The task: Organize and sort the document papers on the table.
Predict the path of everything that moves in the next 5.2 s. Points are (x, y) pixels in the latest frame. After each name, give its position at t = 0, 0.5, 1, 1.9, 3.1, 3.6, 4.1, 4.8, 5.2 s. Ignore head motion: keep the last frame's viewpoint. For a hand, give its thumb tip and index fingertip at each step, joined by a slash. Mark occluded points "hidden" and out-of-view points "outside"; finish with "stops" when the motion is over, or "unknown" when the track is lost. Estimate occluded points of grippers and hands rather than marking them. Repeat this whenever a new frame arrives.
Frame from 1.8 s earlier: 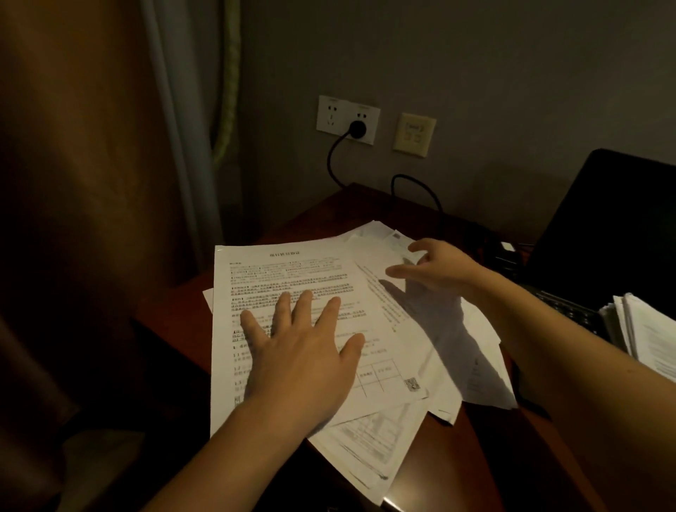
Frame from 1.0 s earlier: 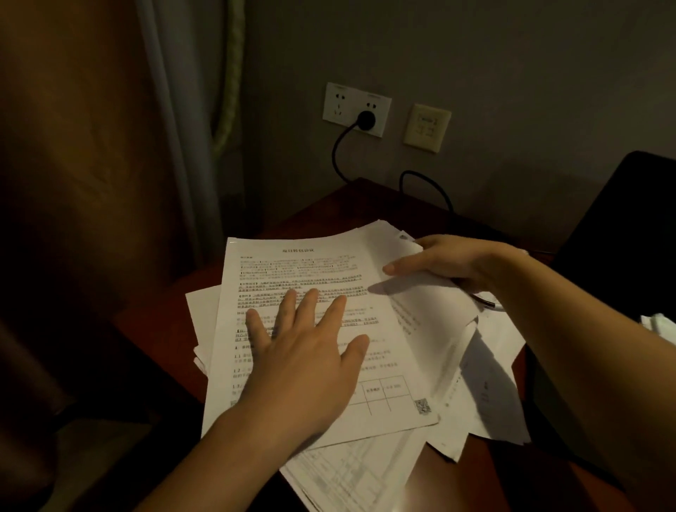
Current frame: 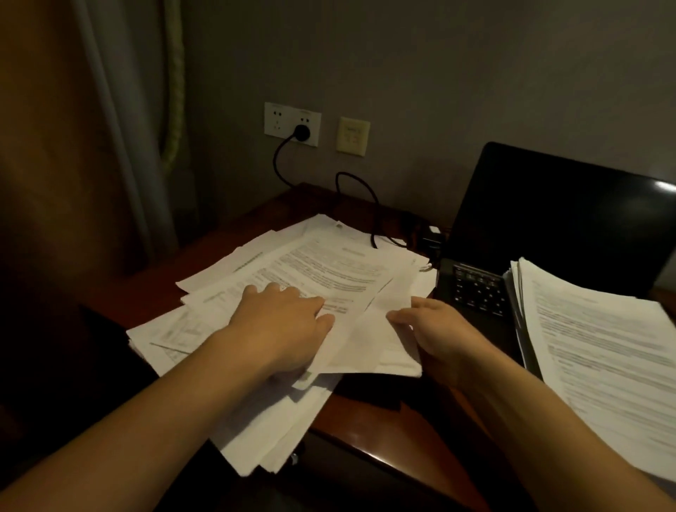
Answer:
bundle of printed text documents with QR code: (322, 290) (306, 303) (288, 291) (312, 289) (324, 294) (322, 293) (320, 291) (316, 291) (313, 290)
left hand: (331, 311)/(323, 301) (306, 332)/(315, 302) (298, 321)/(286, 285) (343, 325)/(336, 295) (376, 366)/(370, 288) (344, 310)/(365, 290) (365, 343)/(368, 295) (363, 337)/(367, 288) (329, 306)/(357, 260)
right hand: (391, 318)/(377, 308) (363, 340)/(354, 325) (342, 347)/(337, 328) (393, 343)/(384, 326) (385, 332)/(388, 353) (384, 328)/(394, 346) (392, 320)/(381, 318) (379, 328)/(395, 264) (388, 329)/(403, 267)

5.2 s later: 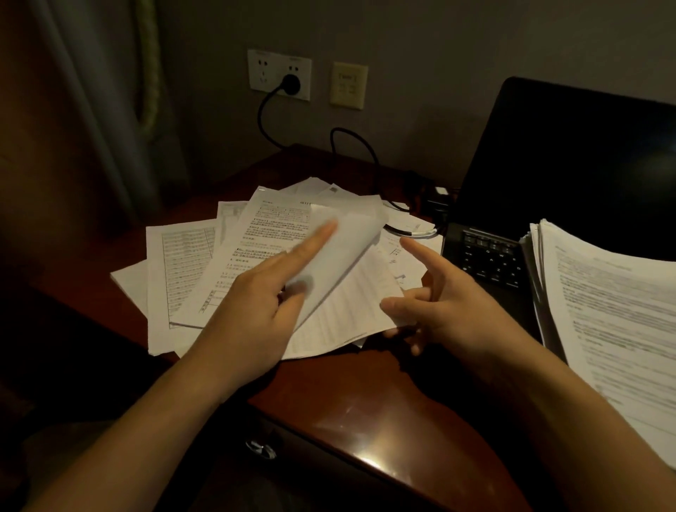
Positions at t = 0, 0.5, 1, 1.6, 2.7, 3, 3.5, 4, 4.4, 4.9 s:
bundle of printed text documents with QR code: (290, 262) (289, 261) (289, 261) (290, 259) (299, 262) (299, 261) (313, 264) (361, 261) (354, 192) (424, 21)
left hand: (310, 280)/(339, 223) (336, 296)/(344, 270) (333, 293)/(307, 291) (357, 336)/(344, 240) (336, 284)/(340, 218) (349, 290)/(349, 240) (347, 300)/(340, 217) (318, 254)/(320, 222) (261, 184)/(277, 204) (271, 59)/(254, 57)
right hand: (381, 306)/(401, 232) (380, 298)/(398, 242) (382, 307)/(382, 292) (375, 296)/(386, 251) (384, 300)/(391, 278) (385, 298)/(401, 249) (421, 239)/(392, 260) (399, 292)/(402, 273) (418, 255)/(426, 226) (469, 151)/(438, 155)

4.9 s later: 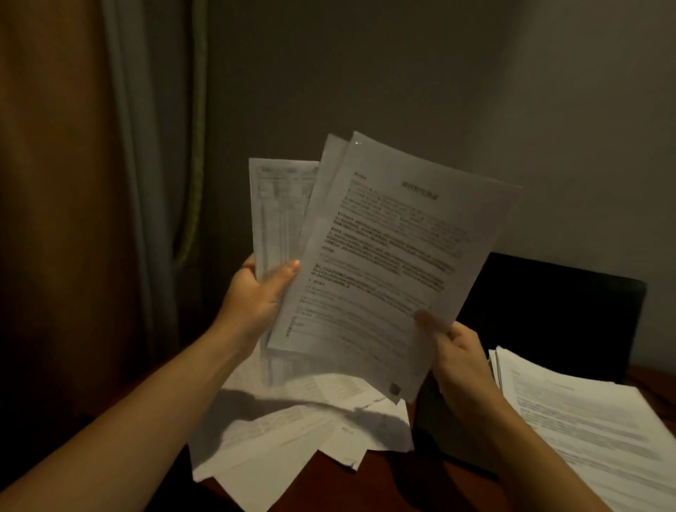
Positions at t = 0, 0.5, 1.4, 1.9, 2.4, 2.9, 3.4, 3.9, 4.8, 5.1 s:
bundle of printed text documents with QR code: (380, 264) (361, 293) (407, 362) (637, 461) outside outside (554, 454) stops
bundle of sheets with printed table on top: (269, 428) (269, 428) (269, 428) (269, 428) (269, 428) (269, 428) (269, 428) (269, 428) (246, 410) (259, 401)
left hand: (298, 265)/(286, 257) (312, 294)/(301, 279) (363, 349)/(370, 337) (524, 414)/(530, 402) (536, 422)/(529, 381) (549, 434)/(539, 410) (553, 435)/(528, 395) (412, 421)/(395, 382) (310, 416)/(291, 389) (306, 416)/(296, 388)
right hand: (420, 313)/(402, 314) (421, 303)/(406, 298) (434, 365)/(429, 346) (627, 454)/(619, 429) (673, 470)/(669, 451) (669, 476)/(674, 456) (623, 459)/(619, 434) (438, 417)/(435, 403) (346, 369)/(359, 345) (334, 362)/(345, 352)

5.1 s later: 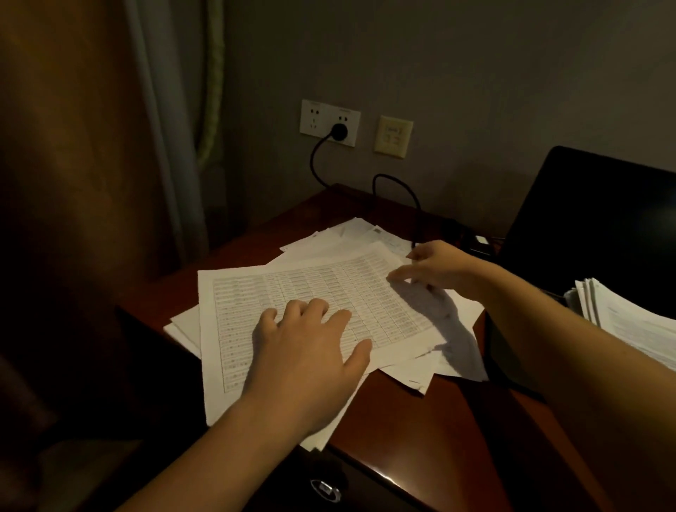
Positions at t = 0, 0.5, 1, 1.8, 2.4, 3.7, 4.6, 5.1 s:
bundle of sheets with printed table on top: (312, 311) (354, 296) (375, 324) (326, 309) (326, 316) (335, 312) (386, 271) (433, 238)
left hand: (367, 333)/(349, 301) (336, 300)/(330, 264) (389, 357)/(399, 323) (463, 425)/(445, 319) (467, 451)/(460, 317) (418, 354)/(425, 290) (354, 263)/(335, 232) (379, 213)/(379, 224)
right hand: (388, 277)/(399, 268) (425, 278)/(425, 277) (511, 321)/(496, 327) (471, 353)/(476, 371) (454, 337)/(476, 369) (485, 310)/(452, 348) (474, 336)/(468, 312) (500, 303)/(513, 279)

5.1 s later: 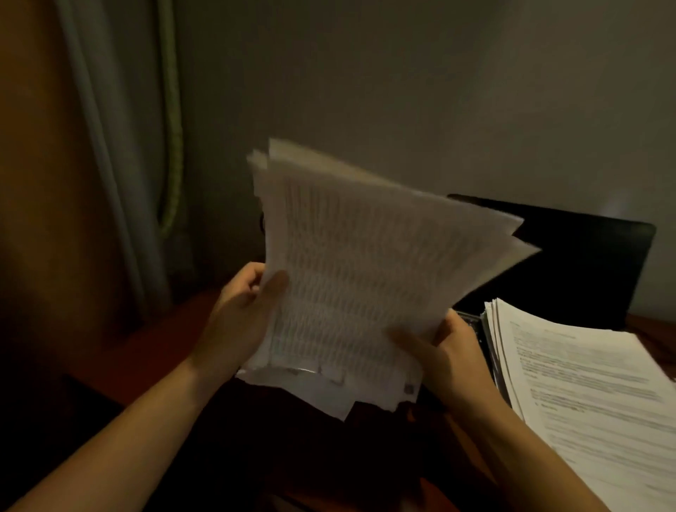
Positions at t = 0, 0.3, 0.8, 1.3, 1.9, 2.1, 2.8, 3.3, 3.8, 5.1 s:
bundle of sheets with printed table on top: (359, 280) (359, 280) (358, 281) (369, 288) (561, 372) (599, 399) (587, 411) (558, 378) stops
sheaf of printed text documents with QR code: hidden hidden (307, 335) (307, 335) (307, 335) (307, 335) (307, 335) (307, 335) (305, 339) (296, 406)

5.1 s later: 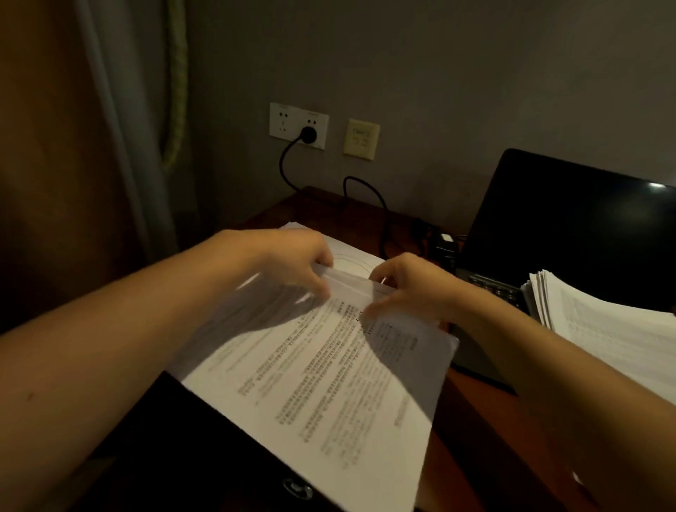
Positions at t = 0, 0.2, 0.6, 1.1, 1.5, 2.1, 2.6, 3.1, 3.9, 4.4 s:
sheaf of printed text documents with QR code: (322, 364) (293, 333) (303, 304) (302, 301) (303, 309) (301, 309) (305, 308) stops
left hand: (334, 297)/(326, 293) (283, 282)/(276, 278) (257, 281)/(247, 237) (332, 311)/(326, 285) (377, 369)/(379, 315) (354, 328)/(368, 274) (363, 343)/(373, 310) (370, 349)/(374, 303) (351, 334)/(379, 296) (368, 342)/(386, 303)
right hand: (363, 311)/(364, 296) (375, 269)/(373, 257) (373, 305)/(367, 298) (389, 336)/(392, 302) (381, 348)/(398, 289) (388, 354)/(390, 298) (384, 350)/(394, 293) (382, 349)/(395, 290) (382, 344)/(395, 289) (390, 333)/(401, 280)

